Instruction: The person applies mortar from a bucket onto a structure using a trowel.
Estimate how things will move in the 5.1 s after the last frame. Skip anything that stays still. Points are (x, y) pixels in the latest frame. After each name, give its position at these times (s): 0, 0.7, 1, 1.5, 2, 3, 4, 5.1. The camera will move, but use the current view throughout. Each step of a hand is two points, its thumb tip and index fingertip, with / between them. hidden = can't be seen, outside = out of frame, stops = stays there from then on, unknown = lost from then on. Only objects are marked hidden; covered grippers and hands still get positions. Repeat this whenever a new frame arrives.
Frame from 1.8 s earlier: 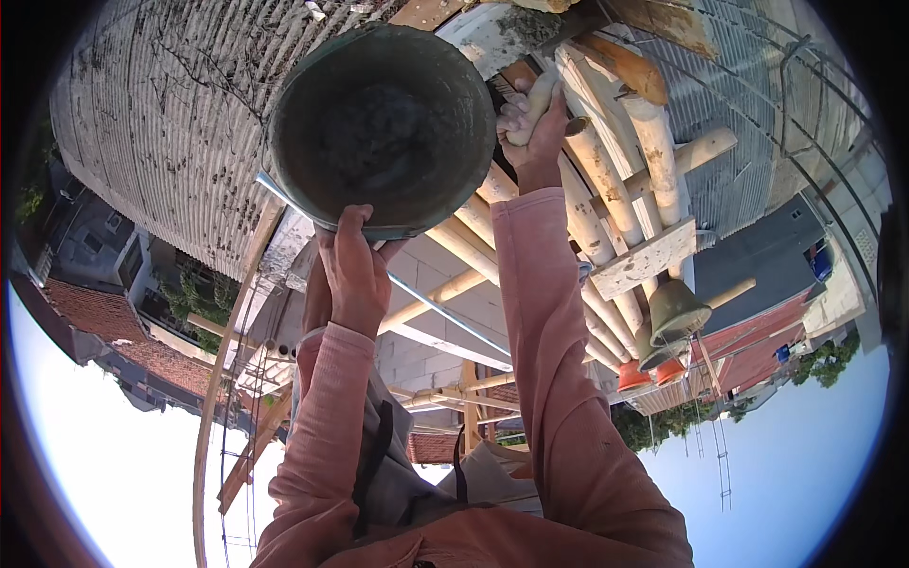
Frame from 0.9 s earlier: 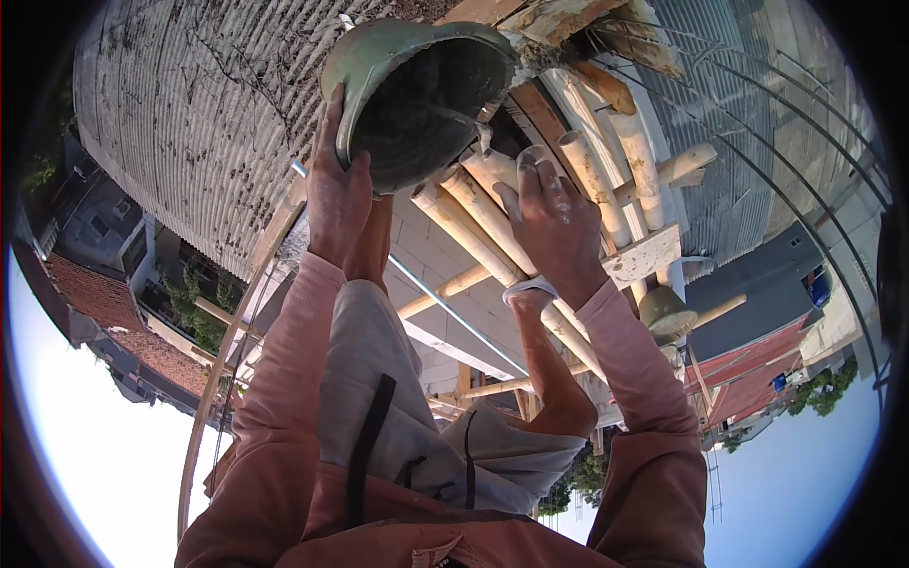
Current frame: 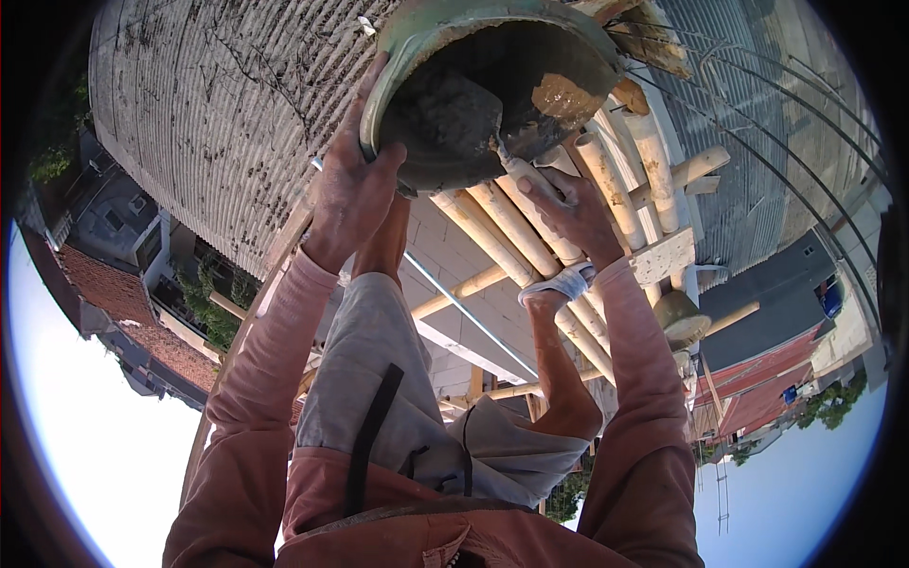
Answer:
green plastic mortar bucket: (486, 91) (346, 92) (342, 125) (372, 137) (460, 126) (449, 91) (430, 79) (434, 71)
pointed trowel with wooden handle: (496, 142) (558, 183) (597, 81) (555, 187) (509, 116) (496, 74) (481, 122) (522, 56)
left hand: (393, 149)/(384, 73) (309, 151)/(311, 145) (307, 187)/(309, 176) (331, 193)/(321, 174) (393, 168)/(386, 131) (363, 123)/(365, 93) (356, 115)/(357, 86) (375, 117)/(357, 42)
right hand: (522, 181)/(526, 182) (577, 232)/(551, 240) (613, 82)/(603, 79) (564, 232)/(550, 235) (504, 164)/(523, 146) (538, 144)/(538, 120) (511, 182)/(517, 159) (546, 107)/(557, 81)

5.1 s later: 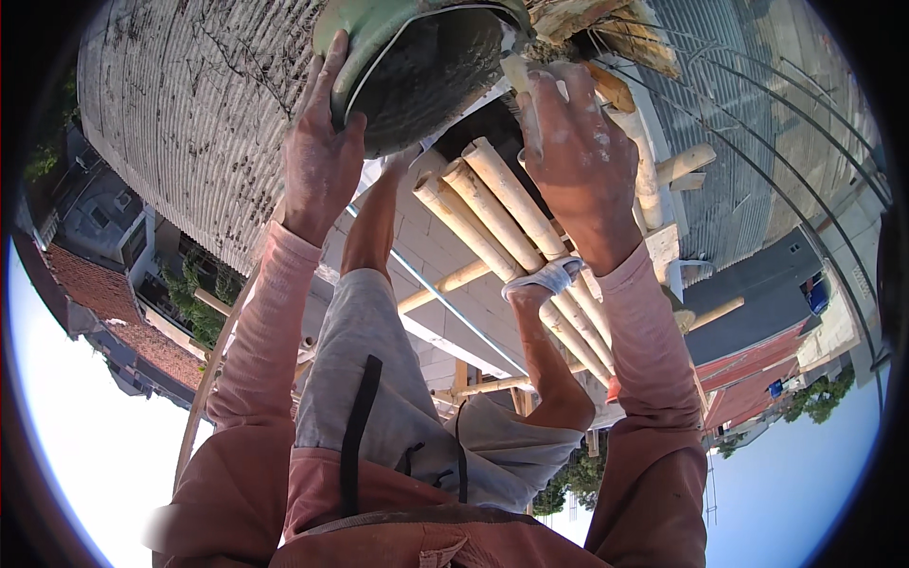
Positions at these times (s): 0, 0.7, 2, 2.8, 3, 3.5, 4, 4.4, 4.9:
green plastic mortar bucket: (418, 65) (450, 82) (316, 130) (411, 93) (409, 97) (419, 63) (455, 40) (352, 61) (286, 166)
pointed trowel with wooden handle: (507, 51) (460, 112) (557, 85) (447, 143) (452, 100) (475, 123) (451, 120) (506, 161) (563, 82)
left hand: (357, 112)/(340, 36) (355, 121)/(348, 75) (279, 191)/(269, 173) (339, 142)/(339, 115) (336, 144)/(339, 108) (329, 134)/(324, 67) (376, 115)/(371, 78) (307, 124)/(307, 111) (259, 218)/(252, 202)
right hand: (530, 102)/(542, 77) (511, 149)/(507, 137) (577, 103)/(564, 91) (459, 209)/(473, 178) (470, 178)/(481, 148) (510, 155)/(506, 138) (500, 164)/(480, 145) (546, 225)/(519, 200) (577, 92)/(563, 85)

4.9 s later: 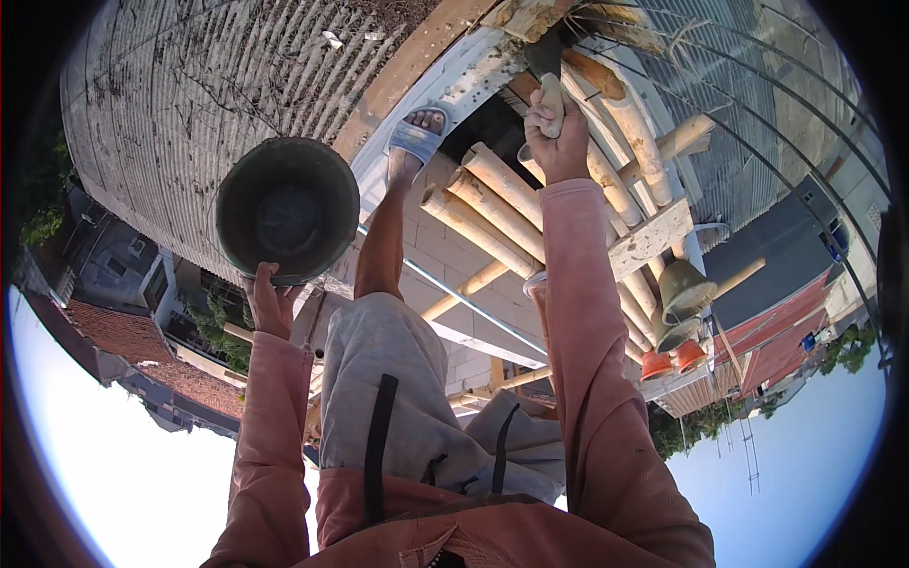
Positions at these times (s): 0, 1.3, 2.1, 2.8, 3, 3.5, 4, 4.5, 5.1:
green plastic mortar bucket: (288, 210) (312, 193) (465, 193) (611, 337) (603, 327) stops
pointed trowel with wooden handle: (547, 77) (532, 57) (600, 261) (666, 366) (665, 368) (650, 378) (657, 373) (659, 366) (678, 348)
green plastic mortar bucket: (685, 290) (685, 290) (685, 290) (685, 290) (685, 290) (685, 290) (670, 296) (687, 295) (674, 238)
left hand: (273, 260)/(262, 245) (288, 257)/(282, 239) (408, 230)/(391, 198) (606, 324)/(603, 296) (601, 315)/(607, 292) (669, 308)/(666, 291) (689, 322)/(692, 307) (723, 321)/(710, 308) (707, 254)/(682, 239)
right hand: (563, 85)/(547, 81) (545, 49)/(519, 54) (591, 298)/(577, 302) (662, 363)/(652, 352) (661, 367)/(653, 358) (651, 377)/(644, 364) (661, 371)/(651, 360) (662, 370)/(646, 350) (668, 354)/(655, 345)

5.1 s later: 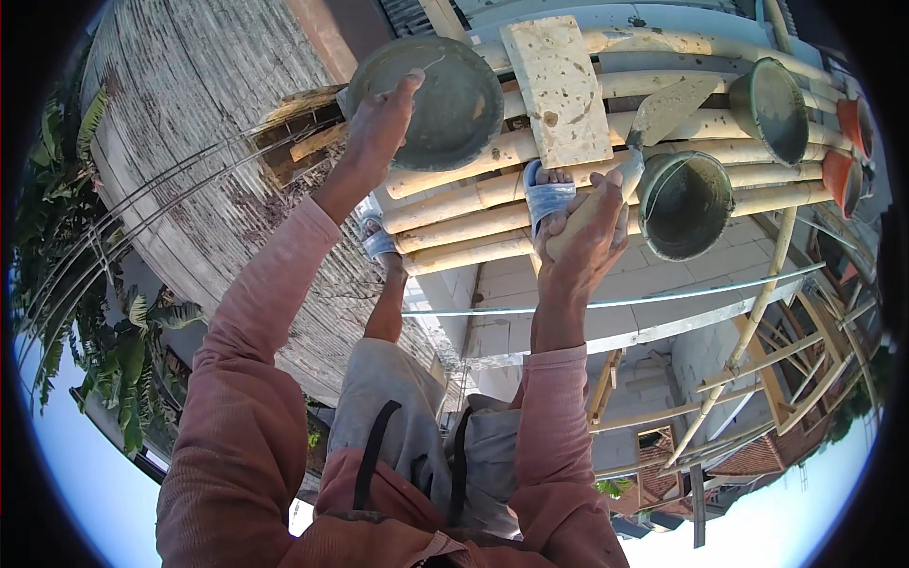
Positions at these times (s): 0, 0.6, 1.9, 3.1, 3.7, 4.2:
pointed trowel with wooden handle: (638, 142) (536, 127) (435, 149) (375, 242) (311, 179) (412, 196)
green plastic mortar bucket: (425, 104) (391, 124) (407, 123) (400, 126) stops
left hand: (417, 69)/(411, 101) (358, 111)/(364, 136) (353, 129)/(363, 125) (367, 352)/(350, 331) (362, 349)/(348, 332) (366, 345)/(351, 324)
right hand: (617, 173)/(588, 188) (529, 176)/(517, 178) (431, 165)/(464, 181) (379, 270)/(402, 281) (309, 168)/(313, 177) (411, 241)/(442, 221)

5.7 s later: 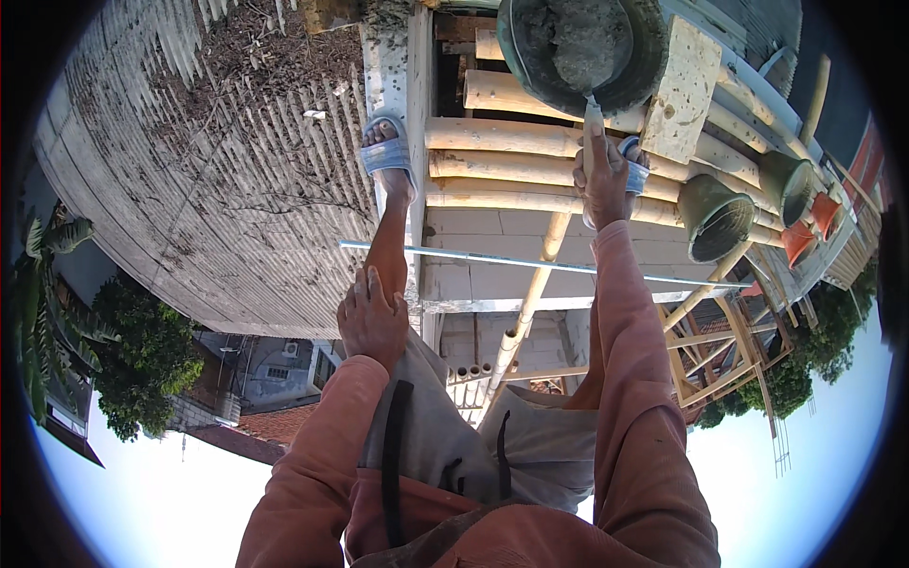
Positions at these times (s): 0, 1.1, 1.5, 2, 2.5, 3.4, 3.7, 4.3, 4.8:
pointed trowel with wooden handle: (591, 97) (387, 52) (387, 73) (406, 82) (400, 78) (380, 62) (384, 43) (416, 117) (680, 46)
right hand: (597, 123)/(583, 144) (405, 55)/(395, 78) (389, 85)/(390, 113) (402, 98)/(416, 113) (394, 99)/(410, 111) (401, 61)/(385, 90) (400, 42)/(390, 69) (445, 133)/(454, 160) (691, 80)/(714, 79)

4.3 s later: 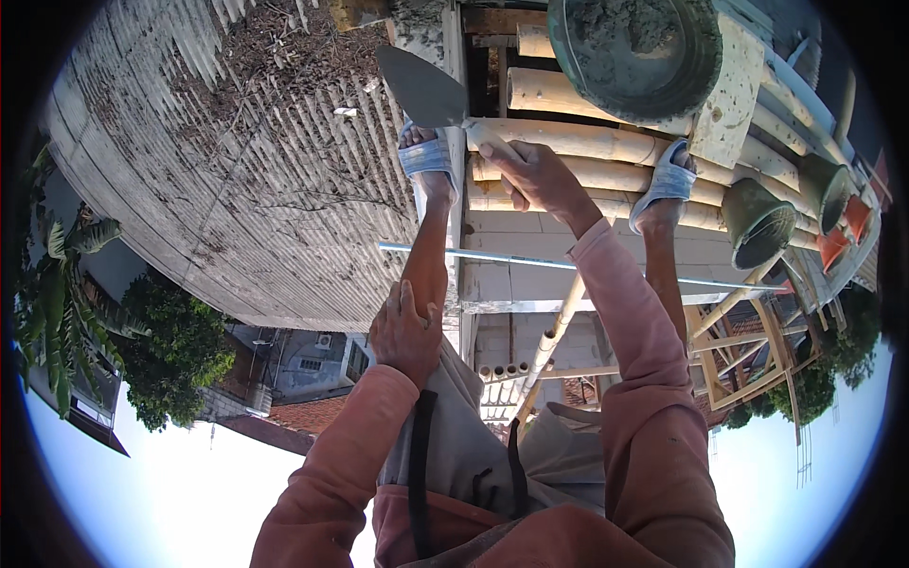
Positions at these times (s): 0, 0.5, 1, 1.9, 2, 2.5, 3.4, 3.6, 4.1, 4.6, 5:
pointed trowel with wooden handle: (457, 119) (737, 50) (705, 90) (632, 77) (637, 84) (635, 89) (569, 184) (479, 154) (389, 13) (680, 163) (684, 62)
right hand: (490, 139)/(499, 166) (749, 88)/(770, 87) (724, 137)/(749, 136) (633, 92)/(638, 134) (641, 107)/(640, 142) (648, 116)/(631, 140) (598, 235)/(585, 254) (502, 188)/(497, 217) (413, 1)/(401, 11) (698, 231)/(711, 224) (679, 94)/(705, 105)

